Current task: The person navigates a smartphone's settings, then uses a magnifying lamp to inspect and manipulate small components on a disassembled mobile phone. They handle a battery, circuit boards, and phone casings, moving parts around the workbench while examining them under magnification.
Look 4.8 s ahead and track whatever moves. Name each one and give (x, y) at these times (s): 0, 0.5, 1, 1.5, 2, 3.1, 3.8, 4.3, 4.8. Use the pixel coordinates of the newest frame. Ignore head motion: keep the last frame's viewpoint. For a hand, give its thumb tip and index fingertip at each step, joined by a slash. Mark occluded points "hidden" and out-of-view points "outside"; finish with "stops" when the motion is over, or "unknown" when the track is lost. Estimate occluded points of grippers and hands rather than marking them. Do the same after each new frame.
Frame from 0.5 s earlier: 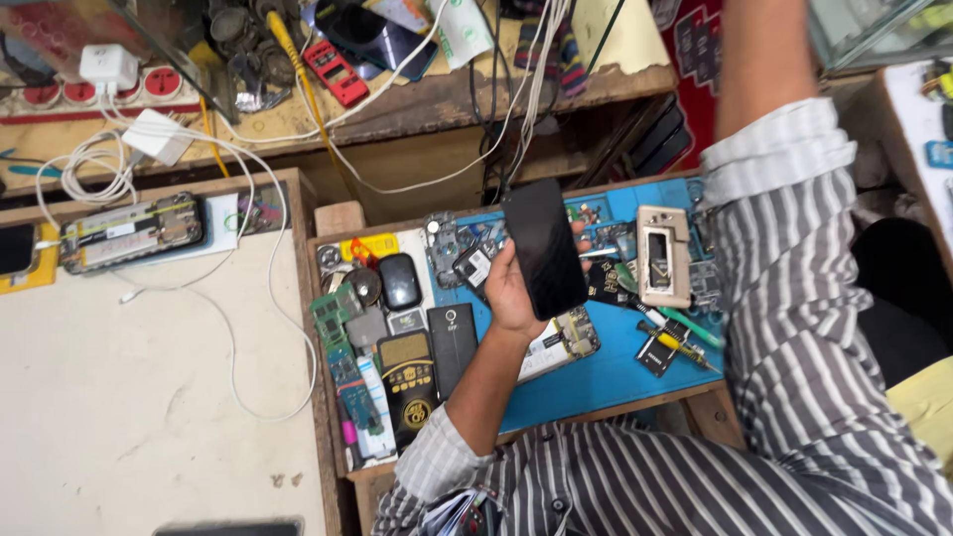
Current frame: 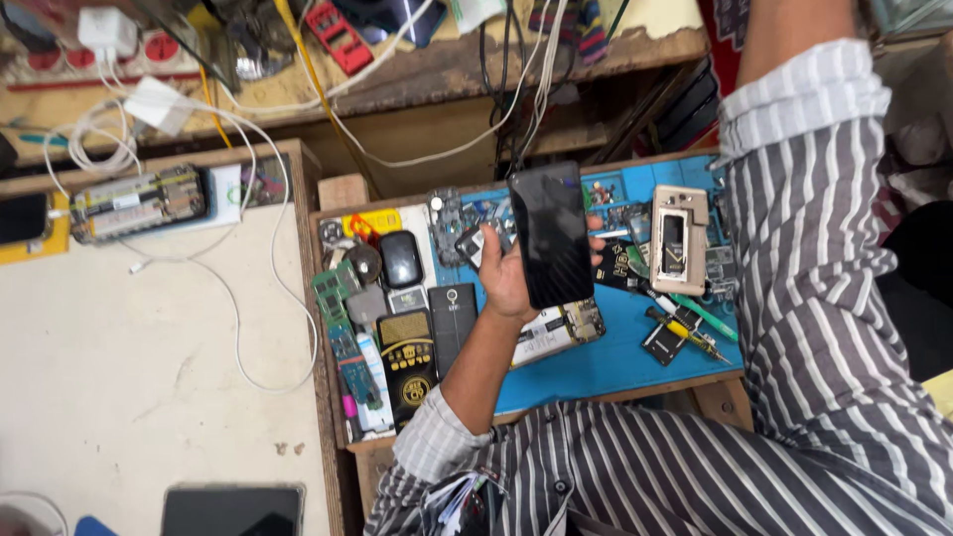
black touchscreen smartphone: (552, 235) (556, 230) (572, 219) (584, 220) (583, 242) (579, 294) (589, 311) stops
black oval keypad phone with round screen: hidden hidden (680, 228) (669, 245) (672, 249) (668, 254) (632, 239) (603, 232) (609, 236)
left hand: (478, 224)/(577, 206) (506, 214)/(576, 198) (523, 215)/(593, 207) (530, 219)/(592, 196) (528, 246)/(585, 214) (595, 291)/(545, 237) (648, 269)/(587, 203) (613, 247)/(583, 193) (595, 234)/(597, 203)

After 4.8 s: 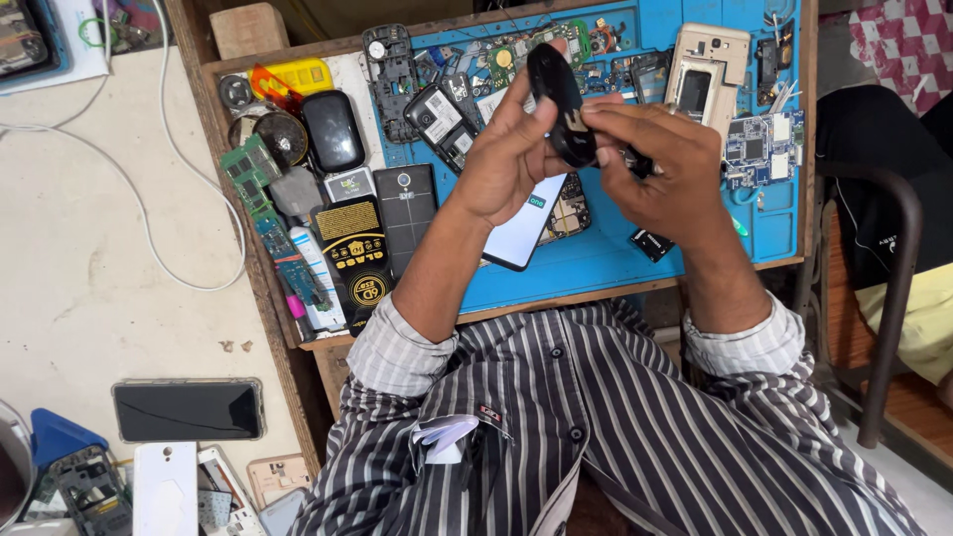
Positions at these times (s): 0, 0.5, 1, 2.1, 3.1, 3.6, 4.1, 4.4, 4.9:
left hand: (542, 102)/(554, 46) (511, 89)/(556, 59) (570, 131)/(545, 38) (556, 118)/(533, 24) (554, 113)/(519, 45) (544, 112)/(498, 49) (556, 108)/(502, 39) (562, 103)/(515, 38) (557, 102)/(522, 37)
right hand: (600, 143)/(590, 112) (586, 143)/(581, 119) (587, 148)/(577, 79) (580, 173)/(585, 100) (580, 150)/(600, 108) (583, 136)/(617, 113) (589, 136)/(610, 110) (593, 134)/(592, 117) (589, 136)/(587, 123)

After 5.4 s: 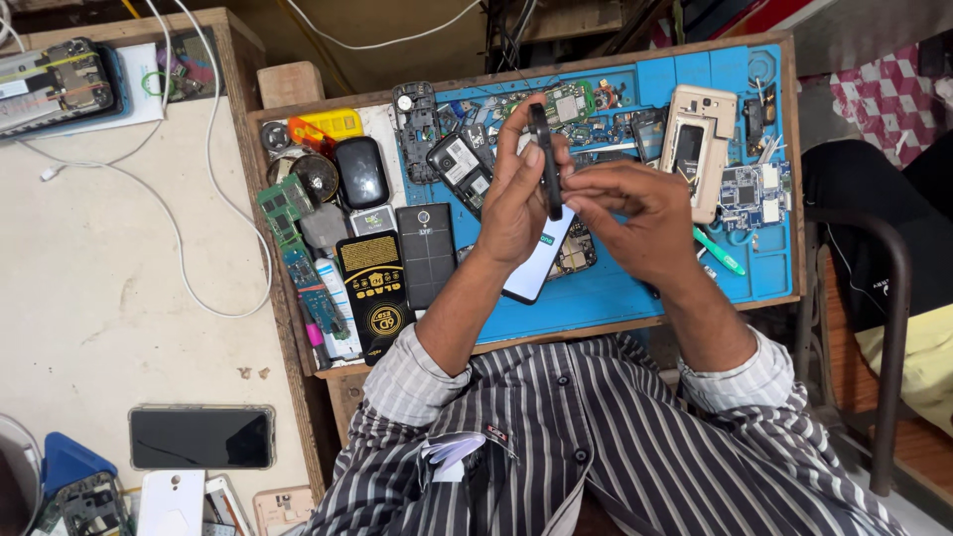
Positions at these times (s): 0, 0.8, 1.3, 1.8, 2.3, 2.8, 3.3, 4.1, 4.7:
black oval keypad phone with round screen: (546, 161) (513, 170) (498, 142) (535, 164) (534, 161) (530, 159) (557, 154) (546, 160) (540, 152)
gold phone casing frame: (697, 150) (697, 150) (697, 150) (697, 150) (697, 150) (748, 152) (762, 162) (732, 162) (730, 157)
left hand: (537, 149)/(536, 96) (480, 152)/(527, 108) (476, 140)/(487, 87) (552, 168)/(526, 112) (555, 160)/(518, 98) (545, 154)/(511, 99) (569, 180)/(522, 95) (565, 171)/(552, 131) (558, 163)/(544, 126)
right hand: (575, 199)/(572, 178) (778, 216)/(785, 211) (722, 269)/(745, 251) (785, 173)/(799, 151) (742, 139)/(762, 116) (717, 193)/(762, 133) (740, 206)/(778, 149) (710, 213)/(743, 164) (709, 209)/(743, 159)

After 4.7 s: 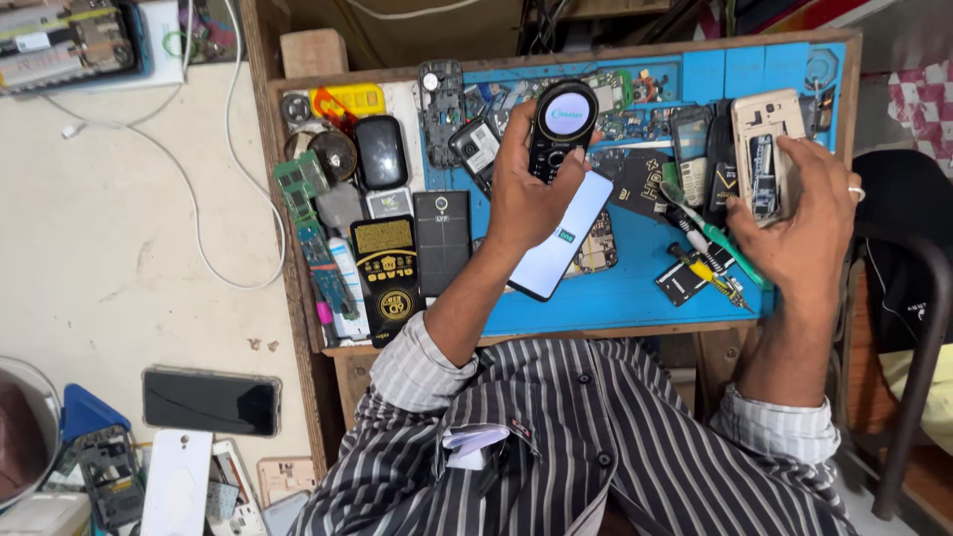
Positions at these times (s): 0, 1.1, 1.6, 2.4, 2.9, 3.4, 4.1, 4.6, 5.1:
black oval keypad phone with round screen: (561, 136) (579, 114) (578, 105) (580, 118) (567, 126) (556, 136) stops
left hand: (580, 148)/(568, 107) (572, 148)/(567, 81) (583, 164)/(556, 72) (585, 171)/(562, 82) (571, 150)/(567, 95) (571, 151)/(567, 117) (592, 150)/(572, 112) (589, 150)/(575, 111) (574, 147)/(567, 107)

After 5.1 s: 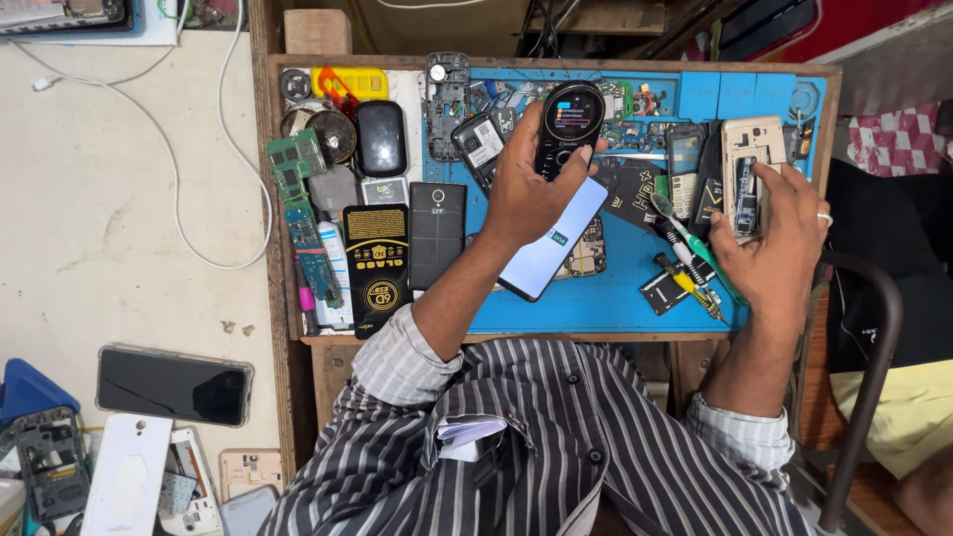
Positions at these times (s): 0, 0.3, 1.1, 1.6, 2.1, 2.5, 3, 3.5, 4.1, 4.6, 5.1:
black touchscreen smartphone: (552, 237) (552, 237) (552, 237) (552, 237) (552, 237) (552, 237) (552, 237) (545, 222) (561, 248) (532, 254) (539, 255)
black oval keypad phone with round screen: (570, 134) (566, 131) (568, 127) (567, 132) (532, 125) (508, 189) (494, 217) (337, 233) (277, 255) (327, 243) (398, 219)
gold phone casing frame: (753, 177) (754, 176) (754, 175) (757, 173) (764, 195) (745, 183) (745, 183) (745, 183) (745, 183) (745, 183) (743, 211)
left hand: (586, 149)/(583, 109) (596, 153)/(582, 111) (600, 152)/(584, 109) (607, 160)/(586, 120) (513, 121)/(542, 63) (543, 212)/(502, 137) (513, 244)/(483, 165) (366, 247)/(314, 191) (313, 258)/(251, 214) (355, 249)/(299, 200) (426, 229)/(379, 169)
right hand: (721, 224)/(760, 174) (719, 223)/(759, 175) (719, 223)/(759, 175) (720, 219)/(767, 178) (759, 242)/(807, 211) (707, 237)/(734, 201) (643, 238)/(644, 212) (574, 287)/(543, 207) (550, 276)/(541, 213) (526, 285)/(527, 215) (713, 221)/(795, 173)

